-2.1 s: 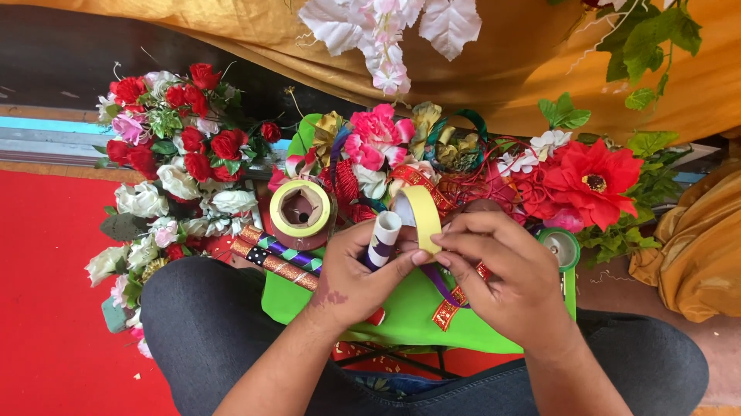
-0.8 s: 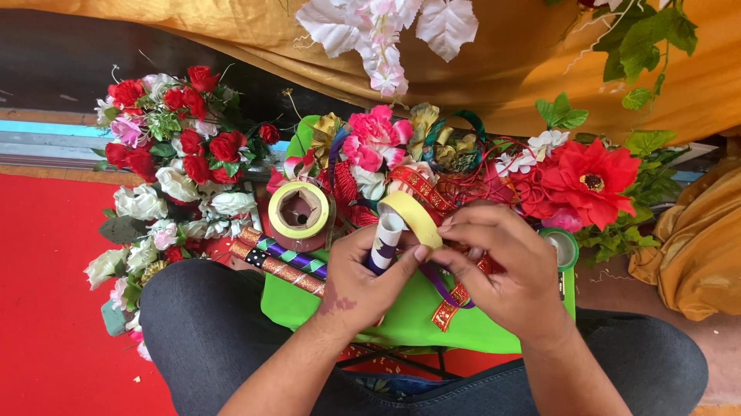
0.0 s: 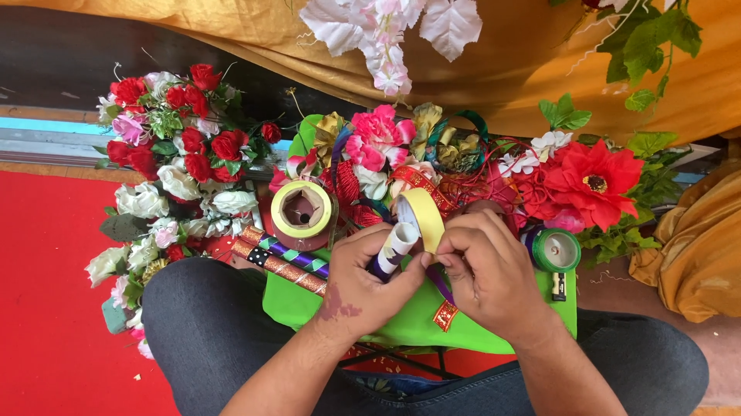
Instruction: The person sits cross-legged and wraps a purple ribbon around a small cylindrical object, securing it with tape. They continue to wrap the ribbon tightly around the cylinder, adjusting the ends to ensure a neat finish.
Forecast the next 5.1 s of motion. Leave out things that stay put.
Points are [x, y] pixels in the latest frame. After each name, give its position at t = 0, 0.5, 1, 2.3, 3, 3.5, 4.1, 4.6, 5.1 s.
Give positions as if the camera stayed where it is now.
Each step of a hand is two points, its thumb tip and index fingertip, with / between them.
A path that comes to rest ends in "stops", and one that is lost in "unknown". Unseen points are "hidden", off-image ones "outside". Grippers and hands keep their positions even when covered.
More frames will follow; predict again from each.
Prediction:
white tube wrapped in purple ribbon: [394, 251] [404, 253] [401, 253] [398, 254] [398, 260] [315, 226] [325, 229] [332, 230] [361, 240]
purple ribbon: [441, 284] [447, 288] [441, 285] [445, 289] [467, 290] [414, 244] [423, 255] [410, 242] [426, 235]
thin yellow tape roll: [419, 220] [427, 220] [428, 223] [431, 231] [445, 247] [404, 283] [413, 289] stops
small piece of yellow tape: hidden hidden hidden [435, 250] [467, 227] hidden hidden [434, 251] [474, 247]
left hand: [425, 251]/[418, 259] [435, 255]/[431, 258] [425, 254]/[423, 258] [423, 259]/[394, 277] [417, 269]/[419, 275] [350, 218]/[362, 203] [364, 217]/[373, 211] [371, 218]/[379, 213] [401, 243]/[397, 251]
right hand: [443, 247]/[443, 250] [446, 246]/[445, 246] [447, 241]/[448, 243] [447, 257]/[444, 257] [472, 255]/[482, 234] [411, 313]/[407, 301] [453, 268]/[460, 250] [432, 258]/[442, 247] [454, 249]/[470, 244]

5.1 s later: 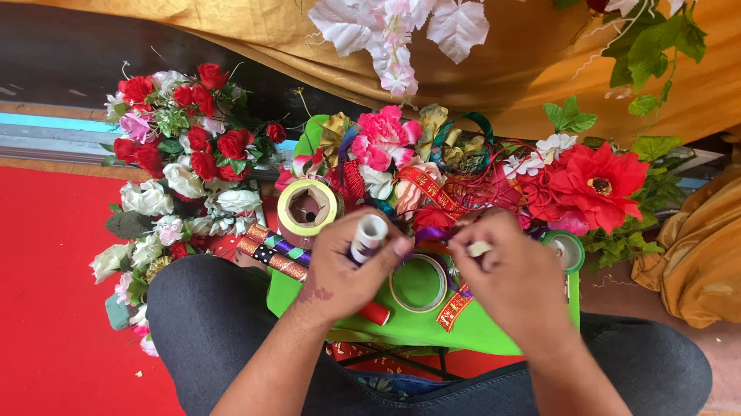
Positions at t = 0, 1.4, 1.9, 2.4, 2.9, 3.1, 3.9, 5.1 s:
white tube wrapped in purple ribbon: [367, 238] [401, 252] [407, 258] [407, 258] [406, 258] [404, 258] [404, 255] [423, 241]
purple ribbon: [431, 235] [441, 285] [441, 290] [441, 290] [441, 290] [440, 289] [442, 277] [460, 283]
small piece of yellow tape: [478, 247] [454, 250] [451, 252] [445, 253] [445, 246] [451, 242] [461, 239] [430, 246]
left hand: [407, 242]/[403, 249] [432, 249]/[413, 270] [433, 256]/[414, 277] [434, 258]/[414, 277] [435, 257]/[416, 277] [429, 254]/[435, 262] [425, 253]/[432, 262] [419, 251]/[436, 242]
right hand: [458, 249]/[474, 245] [460, 249]/[463, 252] [448, 255]/[453, 252] [448, 254]/[453, 253] [449, 248]/[453, 247] [449, 243]/[452, 237] [448, 251]/[454, 239] [444, 253]/[447, 242]

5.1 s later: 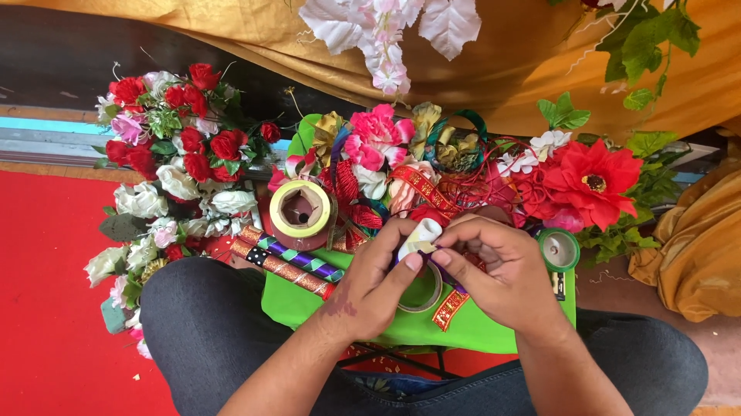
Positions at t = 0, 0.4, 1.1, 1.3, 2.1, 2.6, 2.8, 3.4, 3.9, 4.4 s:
purple ribbon: [454, 283] [453, 281] [449, 279] [447, 278] [464, 270] [467, 273] [466, 275] [462, 276] [428, 253] [430, 248]
small piece of yellow tape: [424, 246] [425, 244] [424, 243] [423, 244] [420, 241] [422, 247] [422, 251] [417, 252] [413, 238] [418, 232]
left hand: [412, 252]/[430, 243] [421, 255]/[435, 245] [421, 256]/[434, 236] [424, 258]/[434, 236] [414, 244]/[433, 250] [415, 248]/[427, 259] [417, 247]/[429, 264] [410, 231]/[424, 267] [412, 252]/[418, 241] [408, 245]/[422, 235]
right hand: [438, 253]/[440, 243] [441, 248]/[446, 241] [436, 250]/[446, 247] [434, 251]/[444, 248] [429, 249]/[440, 256] [426, 253]/[438, 264] [423, 260]/[436, 269] [415, 263]/[430, 274] [435, 252]/[438, 251] [440, 244]/[443, 246]

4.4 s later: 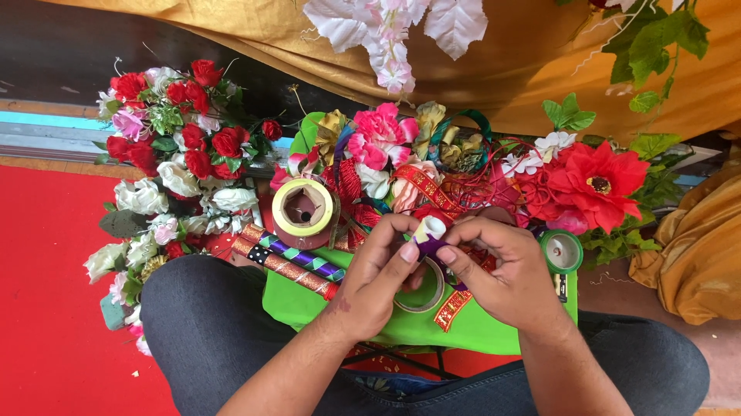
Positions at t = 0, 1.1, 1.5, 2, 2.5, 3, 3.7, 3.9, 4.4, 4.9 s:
white tube wrapped in purple ribbon: [426, 238] [428, 244] [418, 247] [432, 243] [425, 246] [373, 238] [405, 248] [403, 261] [404, 262] [418, 267]
purple ribbon: [433, 248] [424, 251] [423, 250] [428, 249] [428, 253] [436, 244] [425, 253] [420, 251] [418, 253] [421, 265]
left hand: [411, 245]/[425, 235] [402, 237]/[439, 235] [398, 235]/[424, 227] [424, 261]/[440, 229] [413, 254]/[430, 235] [360, 220]/[381, 211] [399, 242]/[418, 236] [397, 242]/[420, 227] [398, 241]/[417, 231] [399, 242]/[437, 234]
right hand: [444, 245]/[447, 247] [430, 255]/[442, 268] [434, 254]/[446, 261] [445, 252]/[449, 258] [438, 268]/[446, 262] [480, 263]/[488, 258] [426, 262]/[435, 261] [432, 262]/[440, 263] [435, 264]/[440, 263] [427, 270]/[437, 271]

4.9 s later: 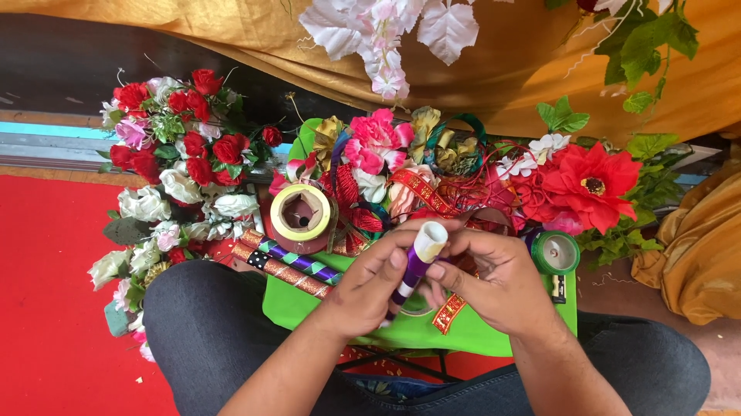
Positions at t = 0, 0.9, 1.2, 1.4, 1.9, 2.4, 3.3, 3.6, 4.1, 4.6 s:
white tube wrapped in purple ribbon: [415, 269] [405, 263] [408, 267] [415, 259] [429, 228] [421, 230] [426, 227] [426, 244] [437, 226] [432, 214]
purple ribbon: [417, 267] [414, 253] [414, 257] [414, 263] [428, 232] [427, 245] [428, 244] [429, 246] [433, 238] [432, 231]
small piece of yellow tape: [426, 246] [414, 222] [417, 224] [422, 233] [434, 209] [433, 193] hidden hidden hidden hidden
left hand: [395, 244]/[432, 236] [400, 243]/[421, 225] [397, 244]/[426, 226] [402, 244]/[441, 226] [406, 245]/[419, 239] [398, 235]/[416, 239] [407, 245]/[422, 230] [406, 248]/[429, 245] [432, 267]/[431, 200] [416, 249]/[413, 223]
right hand: [423, 272]/[433, 273] [425, 260]/[432, 265] [424, 264]/[429, 263] [412, 268]/[415, 268] [427, 250]/[438, 252] [438, 251]/[440, 253] [436, 250]/[443, 253] [430, 256]/[438, 261] [431, 250]/[434, 244] [439, 239]/[445, 245]

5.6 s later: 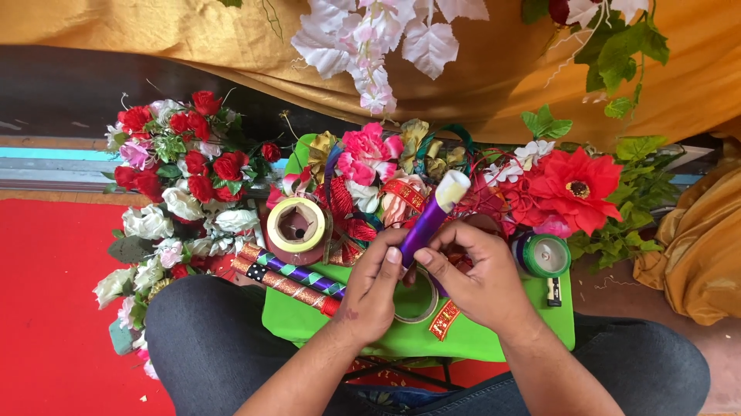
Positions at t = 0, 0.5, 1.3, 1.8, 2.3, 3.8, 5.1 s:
white tube wrapped in purple ribbon: [428, 224] [415, 221] [418, 220] [412, 226] [414, 230] [412, 228] [431, 198]
purple ribbon: [421, 243] [409, 243] [411, 242] [409, 247] [409, 253] [405, 253] [420, 247]
small piece of yellow tape: [450, 191] [432, 185] [430, 185] [422, 178] hidden hidden [462, 142]
left hand: [390, 251]/[419, 238] [395, 249]/[399, 232] [398, 254]/[411, 236] [392, 250]/[403, 240] [389, 250]/[426, 241] [390, 251]/[395, 247] [415, 258]/[419, 246]
right hand: [413, 254]/[422, 259] [416, 256]/[416, 262] [414, 256]/[422, 257] [419, 256]/[426, 260] [410, 268]/[409, 276] [410, 267]/[416, 268] [428, 251]/[433, 257]

